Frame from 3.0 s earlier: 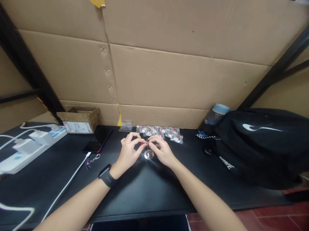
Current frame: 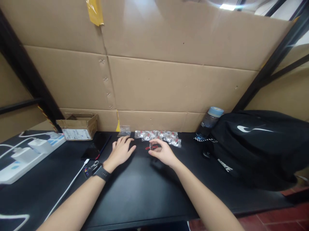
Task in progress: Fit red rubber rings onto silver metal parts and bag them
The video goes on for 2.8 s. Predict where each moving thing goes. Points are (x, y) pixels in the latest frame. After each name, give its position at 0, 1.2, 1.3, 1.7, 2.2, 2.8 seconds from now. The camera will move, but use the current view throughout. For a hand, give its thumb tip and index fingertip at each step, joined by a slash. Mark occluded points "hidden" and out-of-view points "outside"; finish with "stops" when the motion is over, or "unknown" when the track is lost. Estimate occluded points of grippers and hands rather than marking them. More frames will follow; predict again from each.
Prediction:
silver metal disc: (153, 146) (162, 162) (162, 161) (155, 159) (150, 155) (145, 151)
silver metal disc: (154, 146) (163, 161) (162, 160) (156, 158) (151, 155) (146, 151)
small clear plastic bag: (125, 130) (148, 153) (148, 154) (147, 155) (148, 156) (148, 157)
left hand: (135, 145)/(135, 140) (148, 172)/(156, 166) (148, 173)/(156, 166) (149, 177)/(156, 167) (147, 176)/(155, 168) (144, 158)/(144, 154)
right hand: (149, 153)/(150, 143) (163, 168)/(162, 162) (163, 168)/(161, 162) (157, 165)/(154, 159) (151, 155)/(151, 148) (154, 153)/(153, 151)

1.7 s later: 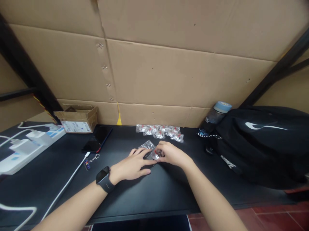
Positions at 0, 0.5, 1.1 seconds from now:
silver metal disc: (156, 154) (152, 150) (147, 146)
silver metal disc: (157, 153) (153, 150) (148, 146)
left hand: (150, 171)/(158, 163) (148, 171)/(157, 163) (145, 153)/(145, 149)
right hand: (158, 160)/(156, 154) (152, 150)/(152, 143) (156, 148)/(154, 146)

